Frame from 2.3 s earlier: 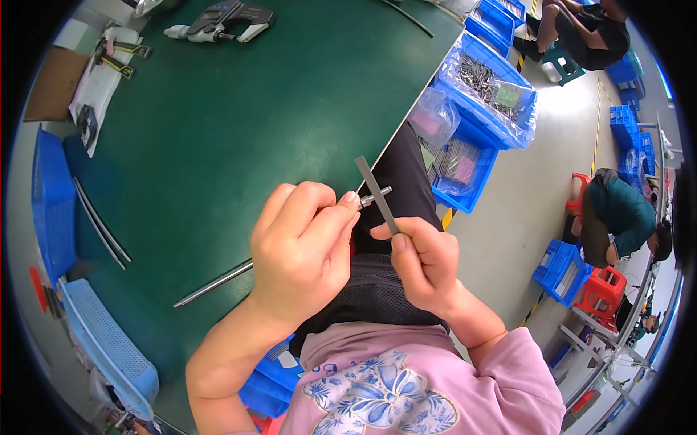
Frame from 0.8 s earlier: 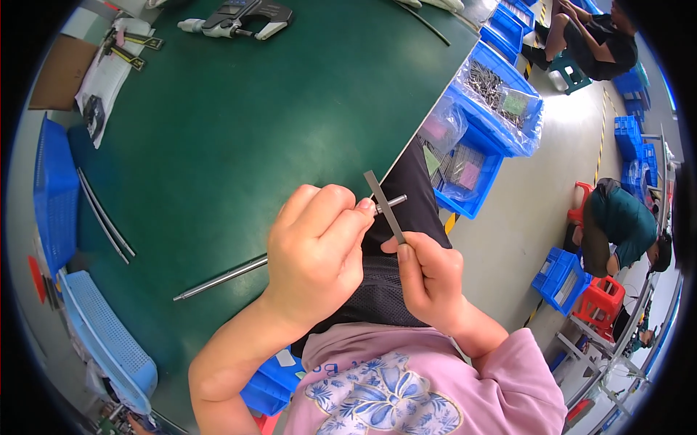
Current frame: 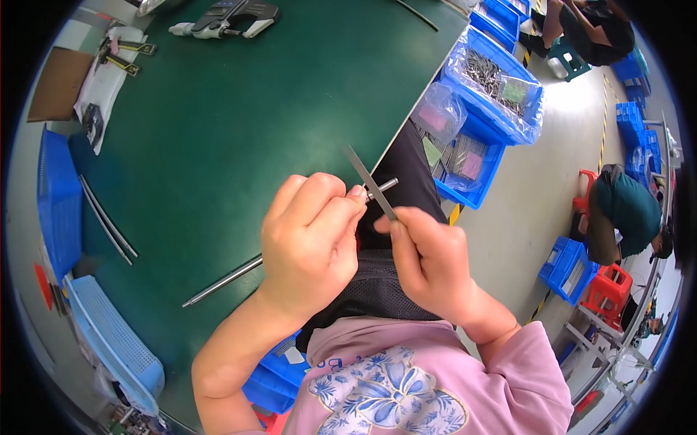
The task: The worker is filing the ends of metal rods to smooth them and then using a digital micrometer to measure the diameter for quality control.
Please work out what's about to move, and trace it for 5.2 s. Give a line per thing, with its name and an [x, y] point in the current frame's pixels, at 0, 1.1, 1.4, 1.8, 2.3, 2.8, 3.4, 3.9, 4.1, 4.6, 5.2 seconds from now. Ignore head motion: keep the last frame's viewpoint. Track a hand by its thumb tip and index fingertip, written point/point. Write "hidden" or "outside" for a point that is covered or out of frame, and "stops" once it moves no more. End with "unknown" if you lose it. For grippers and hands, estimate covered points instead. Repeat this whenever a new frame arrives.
long steel rod: [257, 262] [247, 261] [244, 255] [243, 256] [247, 257] [252, 258] [256, 262] stops
flat metal file: [387, 209] [402, 167] [403, 171] [388, 216] [374, 213] [377, 213] [380, 216] [377, 208] [380, 211] [378, 203] [389, 229]
left hand: [358, 203]/[356, 208] [347, 212]/[350, 201] [345, 212]/[353, 198] [346, 213]/[350, 205] [351, 211]/[351, 204] [353, 211]/[354, 205] [354, 210]/[354, 207] [354, 208]/[352, 211] stops
right hand: [396, 234]/[391, 226] [383, 183]/[383, 191] [383, 189]/[378, 187] [392, 227]/[381, 228] [371, 227]/[367, 225] [376, 229]/[367, 230] [374, 229]/[369, 232] [377, 229]/[371, 231] [377, 229]/[372, 231] [376, 225]/[371, 228] [385, 236]/[379, 242]

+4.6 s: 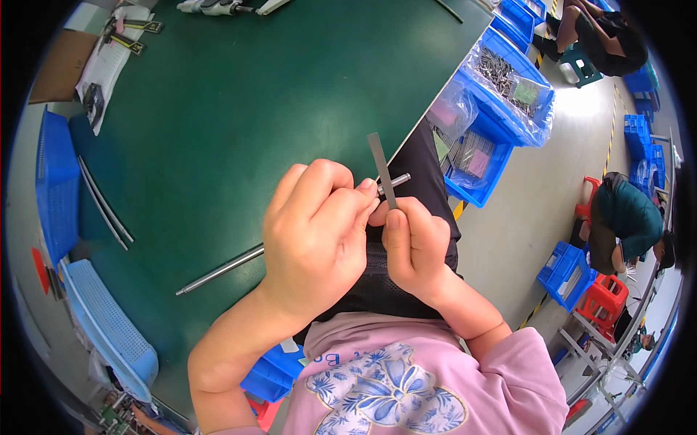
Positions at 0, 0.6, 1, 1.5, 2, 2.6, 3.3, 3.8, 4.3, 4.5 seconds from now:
long steel rod: [258, 251] [263, 252] [265, 246] [265, 252] [263, 254] [261, 251] [258, 256] [261, 252] [278, 248] [287, 240]
flat metal file: [390, 197] [400, 225] [399, 214] [402, 224] [402, 228] [393, 206] [388, 200] [414, 187] [313, 51] [313, 51]
left hand: [368, 199]/[364, 203] [369, 197]/[361, 207] [371, 203]/[363, 211] [369, 203]/[359, 214] [369, 205]/[358, 214] [367, 204]/[357, 213] [365, 199]/[357, 208] [368, 199]/[358, 206] [375, 199]/[369, 202] [383, 197]/[378, 196]
right hand: [386, 220]/[379, 222] [395, 232]/[387, 237] [398, 230]/[390, 233] [397, 229]/[391, 234] [398, 236]/[391, 238] [395, 230]/[389, 234] [385, 220]/[382, 223] [414, 210]/[406, 210] outside outside

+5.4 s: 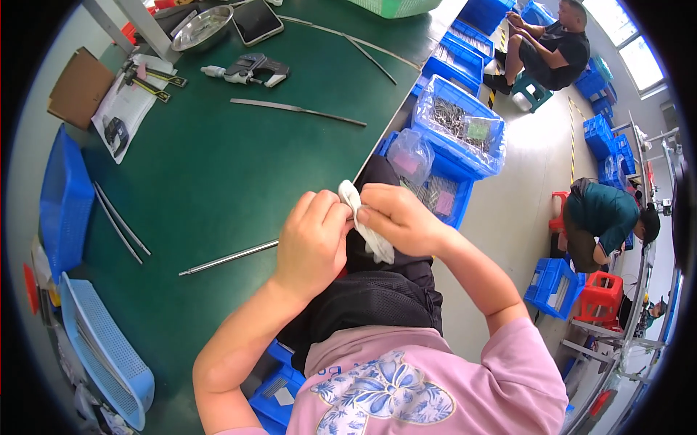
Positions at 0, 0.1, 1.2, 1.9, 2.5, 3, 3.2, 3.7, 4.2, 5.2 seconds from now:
long steel rod: [272, 245] [272, 245] [276, 250] [272, 249] [281, 247] [297, 243] [299, 242] [280, 250] [283, 277] [279, 277]
white work glove: [366, 226] [367, 227] [371, 224] [368, 229] [392, 51] [350, 38] stops
grey digital micrometer: [244, 70] [244, 70] [244, 70] [244, 70] [244, 70] [249, 72] [242, 83] [425, 151] [426, 245] [412, 248]
left hand: [346, 223]/[344, 217] [347, 224]/[345, 218] [350, 231]/[348, 230] [349, 227]/[343, 230] [359, 222]/[356, 220] [374, 220]/[369, 218] [374, 222]/[371, 218] [364, 240]/[358, 238] [375, 302]/[380, 293] [365, 305]/[374, 294]
right hand: [358, 213]/[367, 214] [358, 209]/[370, 214] [375, 221]/[371, 218] [374, 208]/[363, 217] [369, 41]/[391, 38] [276, 74]/[278, 61] [246, 77]/[265, 74] [461, 114]/[405, 128] [452, 185]/[400, 231] [428, 188]/[387, 237]

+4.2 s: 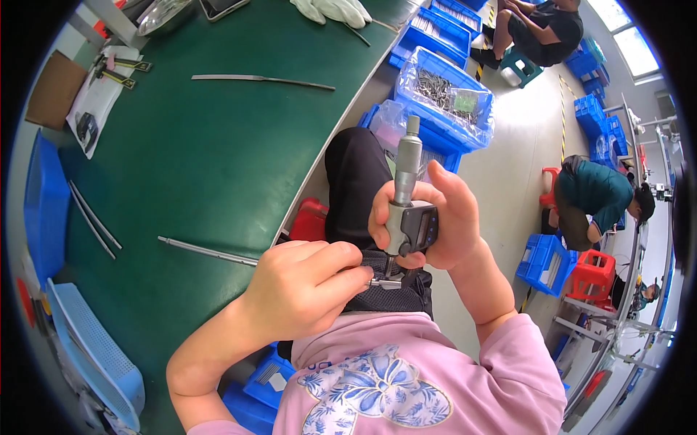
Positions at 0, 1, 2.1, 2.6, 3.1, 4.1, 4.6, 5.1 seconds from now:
long steel rod: [253, 262] [247, 262] [237, 256] stops
grey digital micrometer: [409, 221] [393, 222] [395, 227] stops
left hand: [356, 286]/[360, 275] [344, 289]/[354, 277] [334, 291]/[345, 279] [338, 290]/[346, 280] [336, 288]/[343, 279] [332, 289]/[343, 278] stops
right hand: [438, 152]/[380, 205] [412, 156]/[364, 213] [393, 160]/[339, 226] [394, 160]/[341, 221] [389, 163]/[341, 224] [386, 166]/[337, 226] [389, 163]/[341, 226] [391, 167]/[335, 229]

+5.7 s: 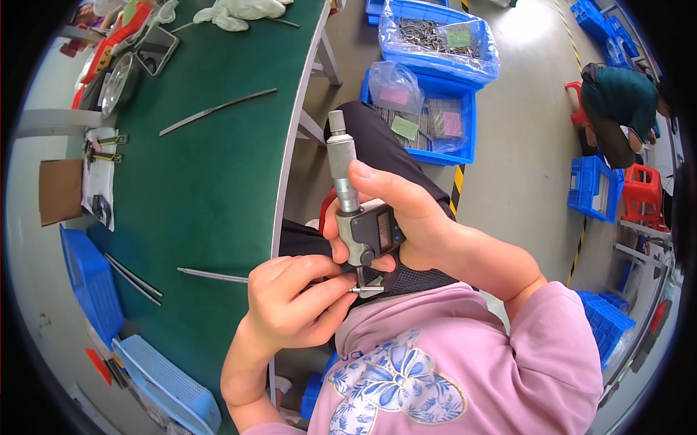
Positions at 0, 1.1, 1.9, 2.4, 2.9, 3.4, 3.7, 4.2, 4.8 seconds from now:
long steel rod: [243, 279] [237, 273] [256, 238] [244, 248] [239, 253] [252, 257] [270, 270] [265, 270] [251, 257]
flat metal file: [217, 108] [217, 108] [217, 108] [269, 70] [334, 76] outside outside [101, 152] [140, 109]
white work glove: [244, 10] [244, 10] [244, 10] [244, 10] [244, 10] [250, 2] [181, 3] [138, 170] [397, 29]
grey digital micrometer: [364, 227] [356, 126] [194, 61] stops
left hand: [344, 290]/[348, 278] [334, 263]/[329, 254] [323, 193]/[313, 189] [301, 204]/[296, 197] [296, 201]/[292, 198] [310, 212]/[302, 208] [324, 228]/[318, 212] [321, 228]/[314, 213] [308, 209]/[302, 204]
right hand: [353, 155]/[325, 231] [358, 92]/[337, 109] [205, 58]/[212, 44] [304, 65]/[309, 59] [378, 76]/[376, 76] outside outside [132, 151]/[130, 143] [422, 47]/[430, 37]

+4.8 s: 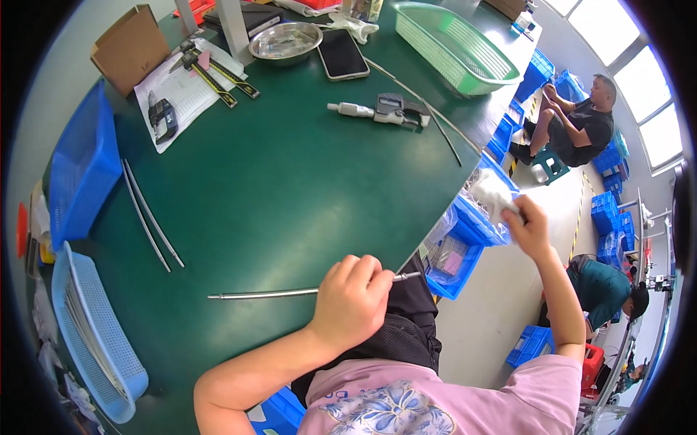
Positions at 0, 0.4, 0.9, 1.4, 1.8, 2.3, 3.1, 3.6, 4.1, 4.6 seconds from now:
long steel rod: [310, 290] [299, 289] [304, 295] [303, 301] [302, 304] [305, 303] stops
flat metal file: [342, 111] [427, 146] [418, 282] [395, 275] [383, 271] [368, 285] [395, 276] [395, 269] [400, 282] [403, 290]
white work glove: [493, 195] [394, 171] [401, 175] stops
left hand: [385, 282]/[387, 278] [375, 274]/[379, 268] [383, 278]/[386, 271] [383, 278]/[388, 269] [373, 277]/[378, 270] [363, 278]/[367, 278] [384, 276]/[383, 279] [386, 275]/[382, 279] [387, 273]/[381, 279] [385, 272]/[384, 274]
right hand: [498, 214]/[506, 211] [421, 164]/[433, 141] [418, 307]/[411, 302] [396, 303]/[394, 295] [384, 300]/[384, 289] [377, 310]/[377, 300] [395, 304]/[392, 291] [394, 300]/[396, 285] [403, 310]/[406, 288] [411, 308]/[402, 295]

